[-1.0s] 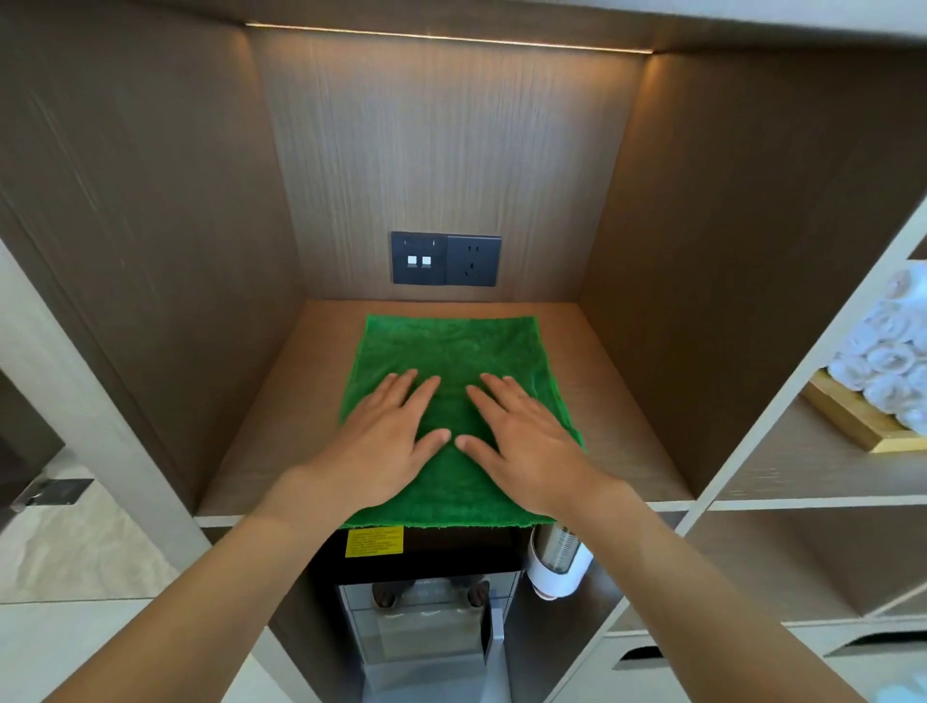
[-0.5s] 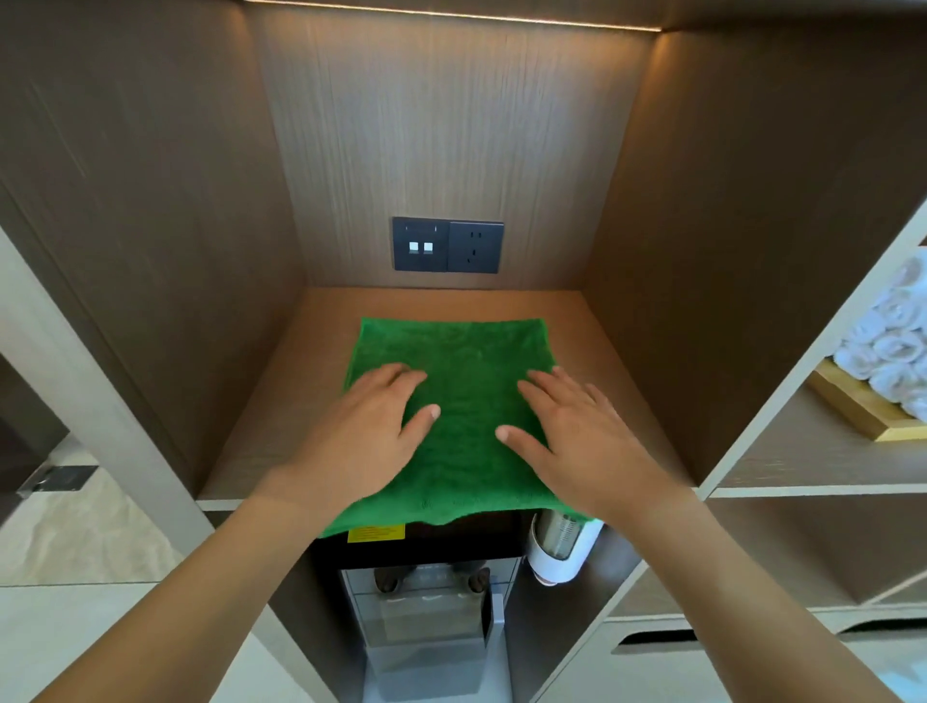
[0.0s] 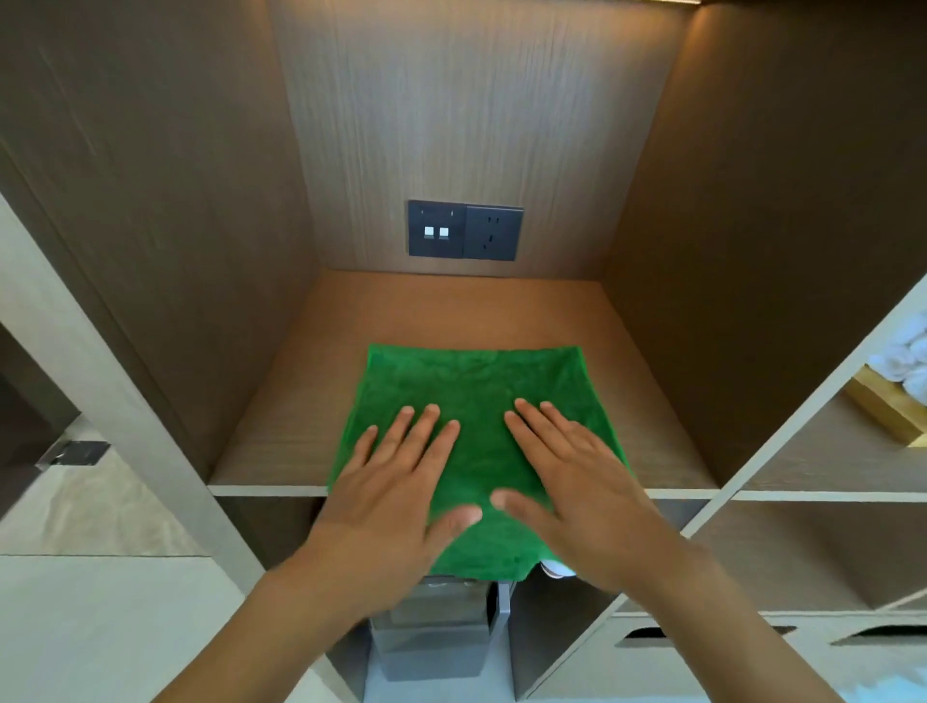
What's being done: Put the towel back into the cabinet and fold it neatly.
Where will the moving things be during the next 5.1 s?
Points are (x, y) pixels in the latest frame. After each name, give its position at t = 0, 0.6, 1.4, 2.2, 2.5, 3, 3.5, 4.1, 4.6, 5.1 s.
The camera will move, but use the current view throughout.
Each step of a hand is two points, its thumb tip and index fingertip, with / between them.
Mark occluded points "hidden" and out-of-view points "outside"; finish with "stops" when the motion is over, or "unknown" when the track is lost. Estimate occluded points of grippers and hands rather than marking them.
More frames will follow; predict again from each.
green towel: (478, 449) (498, 459) (482, 463) (468, 494) (457, 453) (446, 442) (453, 428) (448, 434) (439, 451) (462, 450)
left hand: (477, 495)/(455, 410) (484, 492)/(472, 415) (439, 504)/(435, 445) (360, 386)/(371, 374) (350, 374)/(361, 340) (427, 407)/(442, 374) (424, 403)/(427, 363) (417, 428)/(403, 375) (444, 406)/(453, 364) (445, 476)/(424, 404)
right hand: (496, 487)/(509, 406) (518, 462)/(517, 415) (545, 506)/(543, 437) (600, 393)/(587, 383) (575, 381)/(557, 363) (463, 425)/(463, 375) (519, 392)/(496, 353) (506, 422)/(529, 364) (452, 427)/(471, 371) (494, 462)/(480, 392)

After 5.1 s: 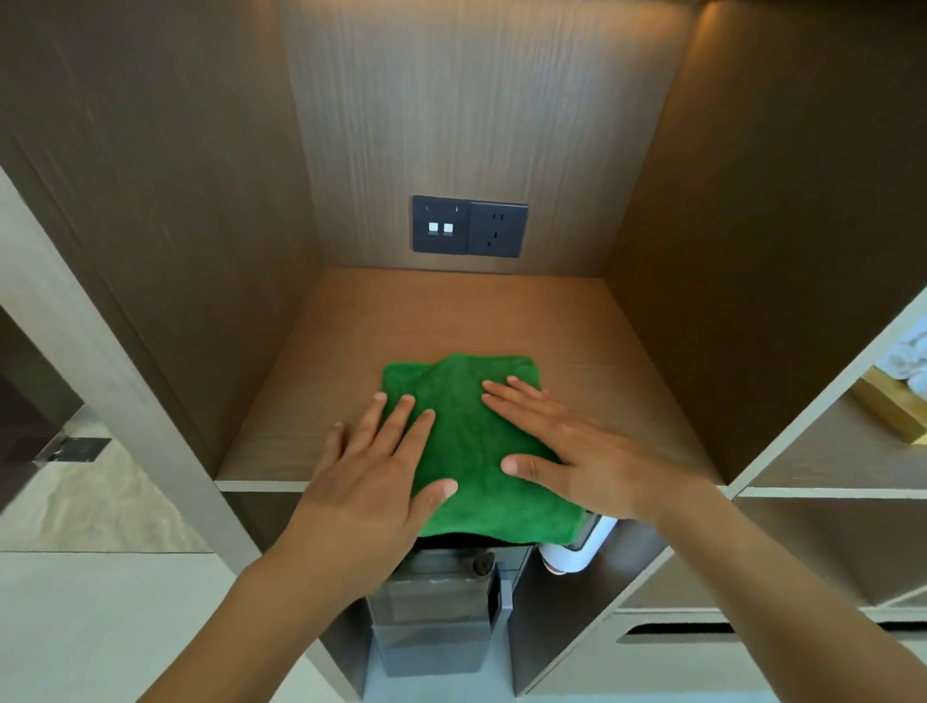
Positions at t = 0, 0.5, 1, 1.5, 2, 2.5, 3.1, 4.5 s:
green towel: (469, 446) (468, 461) (468, 463) (490, 488) (484, 458) (488, 409) (507, 384) (570, 293)
left hand: (453, 472)/(431, 400) (432, 500)/(418, 444) (437, 493)/(431, 413) (422, 427)/(422, 405) (461, 464)/(469, 415) (477, 425)/(474, 376) (443, 421)/(484, 383) (562, 345)/(561, 307)
right hand: (501, 459)/(487, 388) (509, 502)/(500, 414) (504, 502)/(496, 407) (553, 430)/(549, 412) (515, 433)/(510, 391) (491, 431)/(496, 368) (549, 437)/(505, 398) (565, 339)/(572, 306)

